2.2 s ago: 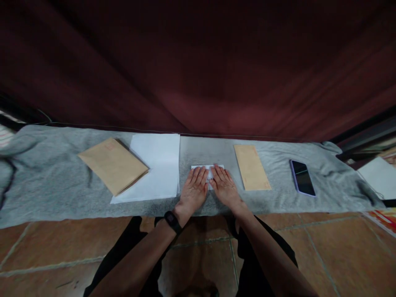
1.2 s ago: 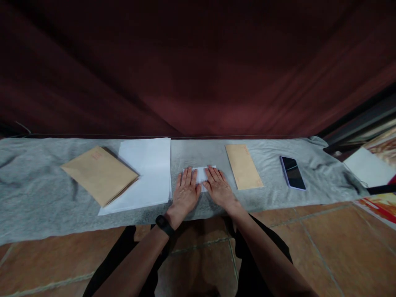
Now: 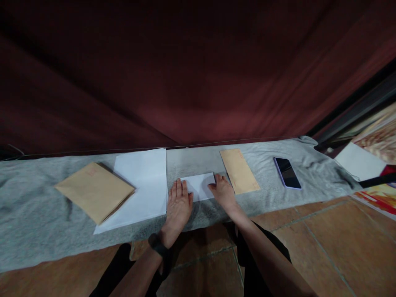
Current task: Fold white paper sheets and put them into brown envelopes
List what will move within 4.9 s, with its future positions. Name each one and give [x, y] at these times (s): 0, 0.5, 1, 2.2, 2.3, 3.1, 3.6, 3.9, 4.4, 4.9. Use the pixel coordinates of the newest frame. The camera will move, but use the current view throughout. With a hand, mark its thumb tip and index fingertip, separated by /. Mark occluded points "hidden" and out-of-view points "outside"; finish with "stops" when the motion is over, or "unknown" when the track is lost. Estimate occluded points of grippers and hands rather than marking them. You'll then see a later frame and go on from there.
left hand: [190, 194]/[185, 182] [186, 185]/[177, 173] [182, 189]/[192, 184] [197, 198]/[200, 185] [202, 200]/[199, 185] [197, 201]/[191, 187] [196, 202]/[190, 188] [195, 204]/[188, 190] [199, 206]/[199, 190] [202, 212]/[195, 193]
right hand: [211, 185]/[214, 178] [213, 177]/[214, 180] [217, 181]/[214, 180] [198, 198]/[196, 185] [199, 198]/[196, 185] [212, 192]/[215, 179] [204, 195]/[204, 182] [212, 190]/[214, 177] [199, 197]/[197, 185] [205, 195]/[207, 180]

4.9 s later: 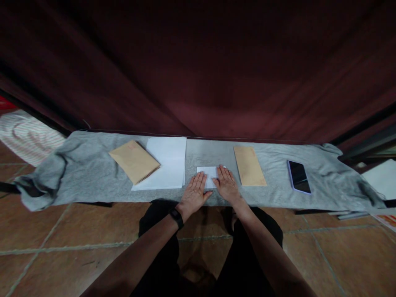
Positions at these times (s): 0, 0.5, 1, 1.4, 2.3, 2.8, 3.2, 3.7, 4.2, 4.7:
left hand: [210, 193]/[206, 176] [207, 183]/[206, 171] [205, 180]/[201, 169] [205, 180]/[200, 169] [201, 184]/[203, 175] [200, 188]/[203, 178] [198, 187]/[204, 180] [197, 192]/[205, 185] [195, 191]/[203, 186] [209, 179]/[205, 169]
right hand: [214, 180]/[218, 168] [209, 180]/[208, 170] [213, 179]/[216, 168] [218, 178]/[221, 168] [210, 187]/[211, 176] [222, 190]/[227, 178] [222, 186]/[225, 176] [205, 186]/[204, 176] [206, 185]/[206, 177] [210, 182]/[210, 172]

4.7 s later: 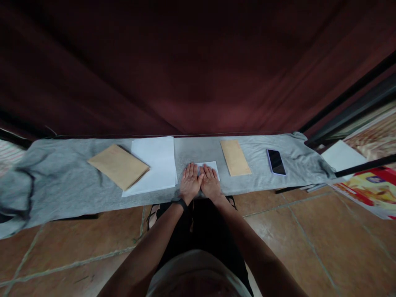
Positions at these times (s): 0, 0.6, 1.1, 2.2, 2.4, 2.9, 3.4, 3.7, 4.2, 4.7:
left hand: [201, 175]/[196, 166] [195, 180]/[192, 169] [204, 188]/[202, 176] [194, 164]/[195, 164] [190, 164]/[193, 163] [190, 167]/[192, 161] [202, 180]/[196, 168] [199, 181]/[194, 169] [137, 177]/[123, 173] [130, 175]/[111, 182]
right hand: [202, 178]/[201, 168] [215, 179]/[216, 169] [198, 176]/[197, 168] [215, 167]/[213, 167] [213, 162]/[210, 162] [197, 178]/[196, 168] [203, 178]/[202, 168] [206, 178]/[208, 167] stops

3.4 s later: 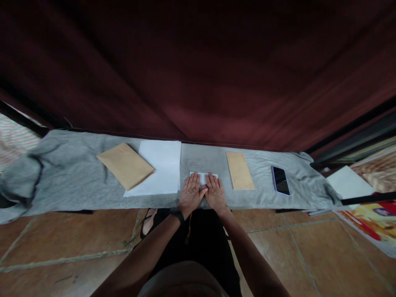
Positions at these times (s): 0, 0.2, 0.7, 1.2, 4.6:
brown envelope: [126, 165] [126, 165] [126, 165] [124, 165] [180, 210]
left hand: [205, 189]/[200, 176] [202, 190]/[198, 177] [142, 178]/[129, 172] [135, 175]/[116, 179] [185, 230]/[185, 212]
right hand: [206, 188]/[206, 177] [209, 188]/[212, 177] [210, 188]/[214, 177] [210, 188]/[214, 178] [202, 213]/[197, 214]

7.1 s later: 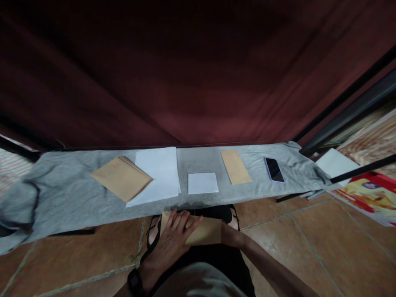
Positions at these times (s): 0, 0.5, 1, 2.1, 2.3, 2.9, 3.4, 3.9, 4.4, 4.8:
folded white paper sheet: [203, 183] [203, 183] [202, 182] [211, 190] [210, 190] [211, 190] [210, 190] [211, 189] [209, 185] [208, 186]
brown envelope: [191, 229] [168, 209] [163, 212] [163, 192] [166, 190] [166, 191] [166, 192] stops
left hand: [185, 238]/[201, 218] [168, 217]/[170, 196] [163, 220]/[157, 199] [160, 203]/[167, 179] [163, 201]/[171, 177] [164, 202]/[174, 179] [163, 202]/[175, 179] [162, 201]/[170, 180] [164, 203]/[169, 179] [164, 204]/[168, 180]

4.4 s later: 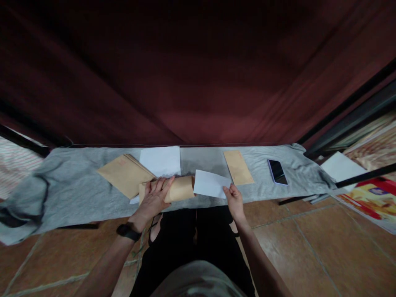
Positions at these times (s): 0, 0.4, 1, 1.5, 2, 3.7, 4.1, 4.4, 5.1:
folded white paper sheet: [212, 185] [211, 186] [210, 190] [206, 194] hidden hidden hidden hidden hidden
brown envelope: [168, 191] [168, 192] [169, 191] [177, 194] [185, 194] [196, 179] [196, 179] [199, 177] [204, 173]
left hand: [167, 201]/[173, 178] [168, 202]/[172, 178] [170, 202]/[174, 178] [178, 205]/[182, 180] [183, 205]/[190, 180] [195, 186]/[191, 187] [195, 185]/[192, 185] [196, 183]/[193, 182] unknown
right hand: [225, 188]/[223, 187] [223, 188]/[223, 192] [221, 191]/[219, 194] [210, 192]/[208, 197] [204, 194]/[202, 200] [212, 188]/[208, 191] [211, 190]/[209, 194] [212, 190]/[211, 195] [216, 187]/[213, 178]

